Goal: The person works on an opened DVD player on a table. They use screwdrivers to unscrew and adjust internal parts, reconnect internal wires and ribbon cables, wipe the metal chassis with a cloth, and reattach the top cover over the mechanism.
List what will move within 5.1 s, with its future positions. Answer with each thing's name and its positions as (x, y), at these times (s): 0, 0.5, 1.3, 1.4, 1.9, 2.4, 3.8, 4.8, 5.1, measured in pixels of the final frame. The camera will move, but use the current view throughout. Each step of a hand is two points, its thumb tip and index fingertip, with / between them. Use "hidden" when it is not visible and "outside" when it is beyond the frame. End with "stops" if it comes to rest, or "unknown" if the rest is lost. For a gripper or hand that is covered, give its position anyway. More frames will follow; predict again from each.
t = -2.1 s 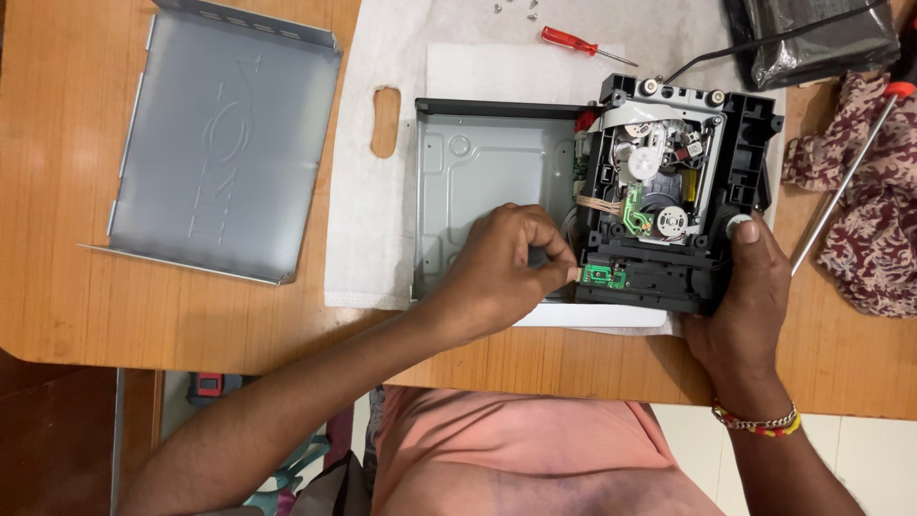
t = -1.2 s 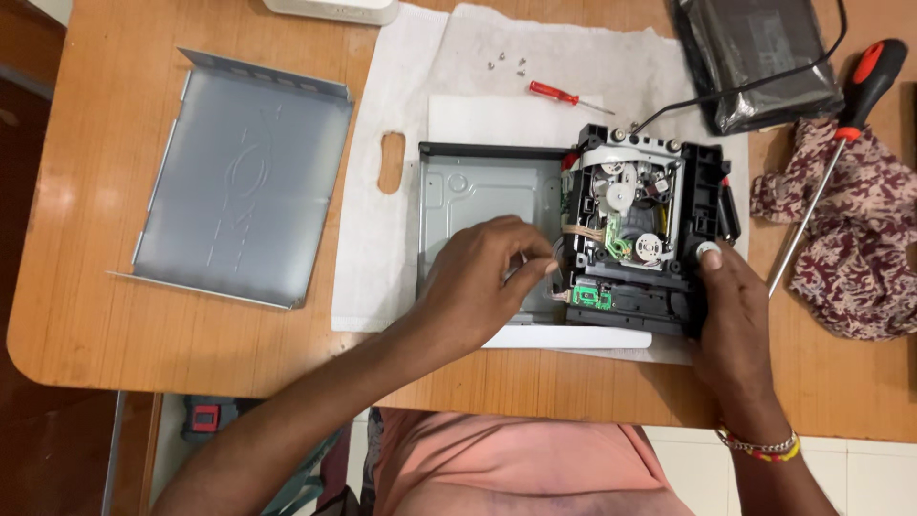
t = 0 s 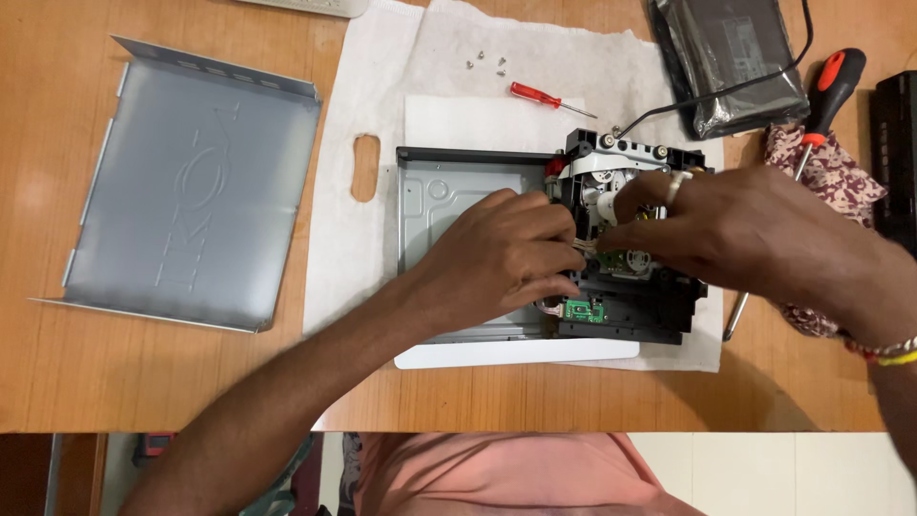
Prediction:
thin black stick tool: hidden hidden hidden hidden hidden hidden (609, 228) (642, 241) (627, 253)
left hand: (572, 305)/(571, 272) (572, 300)/(565, 272) (569, 293)/(562, 270) (570, 293)/(562, 270) (572, 292)/(562, 268) (573, 290)/(565, 267) (552, 252)/(561, 237) (556, 244)/(558, 243) (560, 246)/(579, 234)
right hand: (668, 253)/(595, 234) (646, 240)/(578, 230) (632, 232)/(563, 230) (632, 234)/(570, 231) (637, 241)/(578, 233) (643, 232)/(584, 225) (617, 244)/(614, 227) (682, 263)/(681, 255) (646, 260)/(655, 251)

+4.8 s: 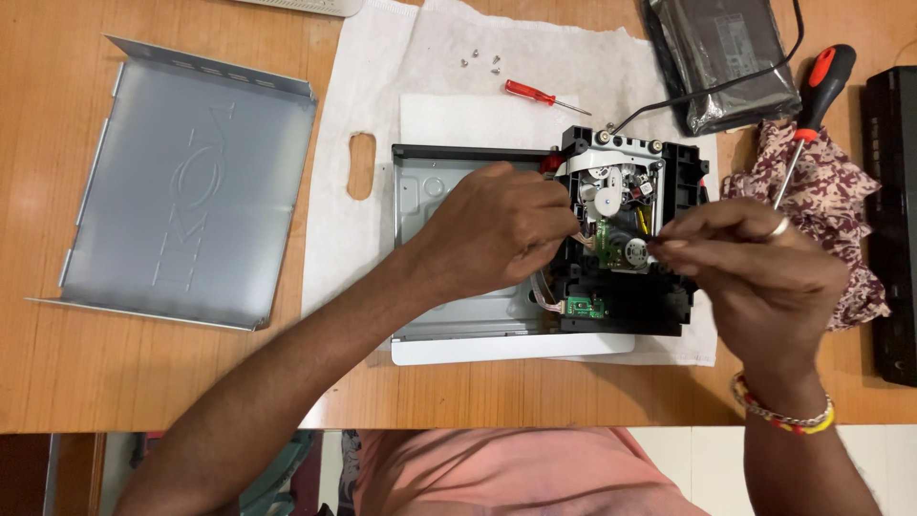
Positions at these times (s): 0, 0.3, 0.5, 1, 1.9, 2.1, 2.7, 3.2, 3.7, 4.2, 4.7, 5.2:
black DVD drive mechanism: (628, 229) (627, 225) (630, 228) (624, 227) (628, 233) (629, 236) (634, 238) (640, 245) (642, 245) (647, 248) (650, 247) (667, 242)
thin black stick tool: (639, 234) (624, 245) (613, 255) (607, 243) (611, 212) (602, 205) (620, 169) (623, 148) (603, 172) (634, 120) (697, 107) (726, 136)
left hand: (553, 239)/(555, 237) (557, 240)/(576, 227) (560, 241)/(563, 234) (557, 233)/(567, 227) (557, 252)/(563, 230) (560, 251)/(558, 228) (562, 254)/(560, 226) (565, 257)/(563, 232) (565, 256)/(561, 231) (568, 260)/(565, 238) (566, 259)/(564, 234) (582, 244)/(576, 213)
right hand: (678, 256)/(677, 247) (643, 252)/(652, 242) (631, 263)/(637, 256) (626, 253)/(624, 234) (625, 218)/(629, 198) (629, 209)/(628, 193) (641, 187)/(645, 163) (637, 170)/(638, 148) (627, 190)/(626, 168) (645, 125)/(644, 107) (721, 113)/(724, 88) (744, 144)/(746, 130)

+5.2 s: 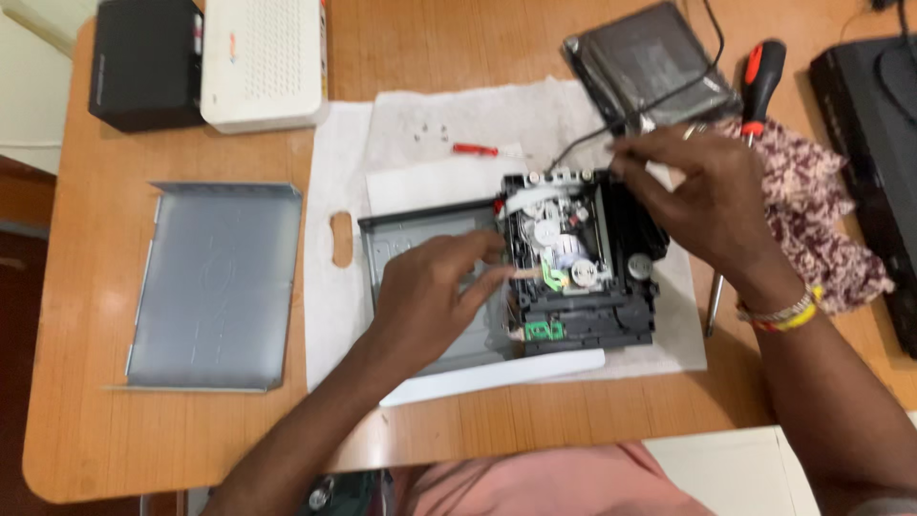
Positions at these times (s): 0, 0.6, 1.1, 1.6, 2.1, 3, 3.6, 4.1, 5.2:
black DVD drive mechanism: (576, 261) (577, 256) (579, 261) (587, 254) (590, 251) (589, 245) (581, 256) (579, 254) (561, 252)
left hand: (505, 279)/(496, 255) (513, 246)/(506, 269) (529, 249)/(510, 277) (519, 252)/(503, 282) (517, 254)/(509, 281) (520, 262)/(514, 279) (535, 184)/(514, 147) (580, 156)/(580, 168) (590, 153)/(571, 173)
right hand: (622, 164)/(619, 154) (669, 247)/(663, 249) (653, 258)/(645, 277) (670, 237)/(663, 254) (658, 218)/(660, 242) (652, 214)/(650, 233) (637, 226)/(636, 248) (631, 229)/(632, 248) (781, 228)/(799, 180)

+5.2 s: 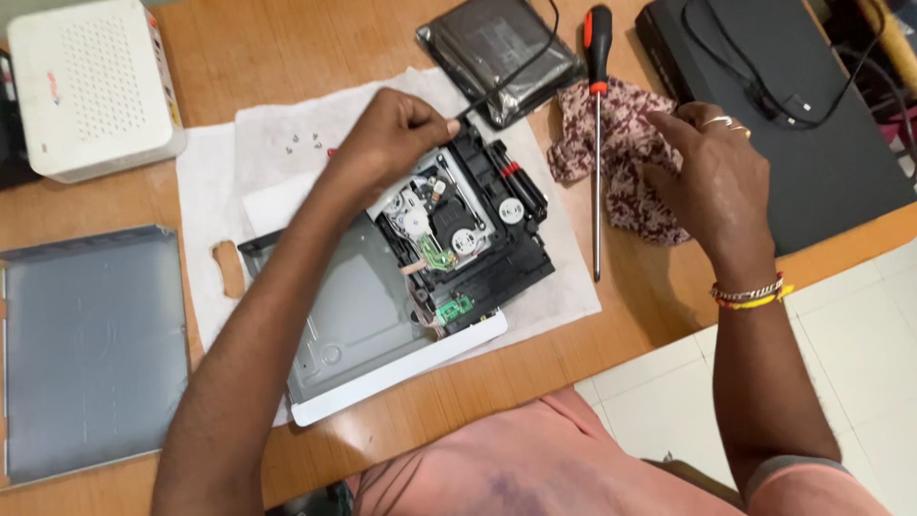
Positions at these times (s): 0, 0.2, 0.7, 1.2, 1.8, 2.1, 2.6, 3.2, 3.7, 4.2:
maroon floral cloth: (625, 158) (629, 150) (644, 143) (582, 147) (242, 226) (263, 298) (281, 261) (278, 268) (303, 287) (311, 291)
large black and orange screwdriver: (598, 140) (598, 140) (620, 137) (460, 257) stops
left hand: (460, 127)/(448, 150) (466, 131)/(438, 157) (462, 139)/(431, 156) (473, 150)/(445, 139) (333, 215)/(331, 195) (318, 294)/(297, 248) (317, 270)/(328, 236) (350, 307)/(359, 252) (345, 350)/(391, 323) (353, 343)/(393, 345)
right hand: (642, 170)/(648, 123) (644, 168)/(637, 123) (668, 86)/(677, 96) (582, 105)/(581, 96) (365, 210)/(330, 168) (393, 182)/(370, 145) (481, 189)/(474, 172) (500, 149)/(499, 147) (502, 155)/(501, 156) (504, 160)/(503, 160)

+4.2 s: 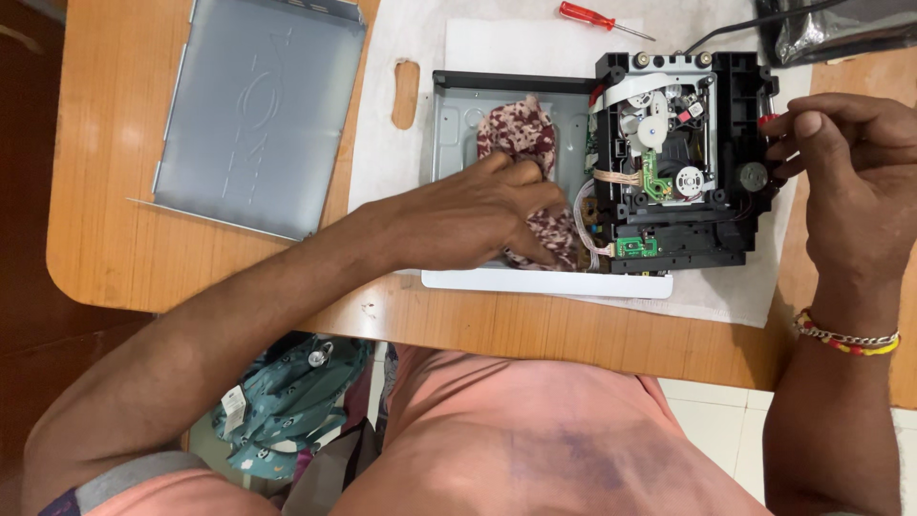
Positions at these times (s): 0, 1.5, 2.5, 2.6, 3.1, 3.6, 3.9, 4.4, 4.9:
maroon floral cloth: (527, 175) (507, 117) (498, 68) (502, 52) (434, 148) (457, 229) (448, 234) (431, 157) (454, 155)
left hand: (514, 245)/(554, 267) (463, 157)/(489, 146) (467, 84)/(465, 42) (420, 88)/(407, 33) (403, 96)/(406, 79) (418, 106)/(414, 87) (419, 109)/(416, 89) (398, 99)/(407, 82) (392, 101)/(404, 75)
right hand: (806, 117)/(800, 117) (794, 115)/(787, 106) (507, 97)/outside (517, 80)/(447, 3) (454, 172)/(433, 151) (473, 238)/(432, 230) (468, 240)/(451, 234) (446, 191)/(430, 182) (466, 159)/(456, 145)

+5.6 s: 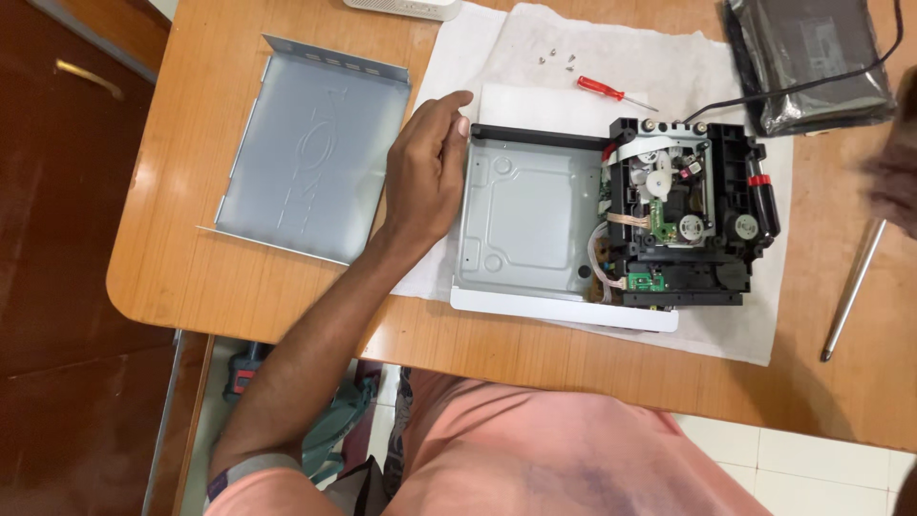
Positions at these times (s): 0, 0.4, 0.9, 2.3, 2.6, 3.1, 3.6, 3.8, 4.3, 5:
maroon floral cloth: (891, 186) (872, 208) hidden outside stops
thin black stick tool: hidden hidden hidden hidden (779, 277) (819, 288) (783, 231) (780, 230) (791, 288) (558, 125)
left hand: (461, 118)/(469, 97) (512, 128)/(519, 105) (553, 113)/(542, 67) (673, 179)/(648, 198) (673, 178)/(644, 198) (661, 184)/(630, 194) (803, 253)/(805, 254) (801, 234)/(809, 238) (760, 300)/(778, 283) (462, 67)/(473, 53)
right hand: (820, 161)/(827, 99) (809, 186)/(821, 151) (780, 182)/(793, 168) (870, 270)/(877, 260) (788, 304)/(789, 277) (831, 315)/(843, 303) (783, 261)/(811, 260) (768, 259)/(798, 253) (799, 294)/(824, 273) (565, 128)/(567, 114)

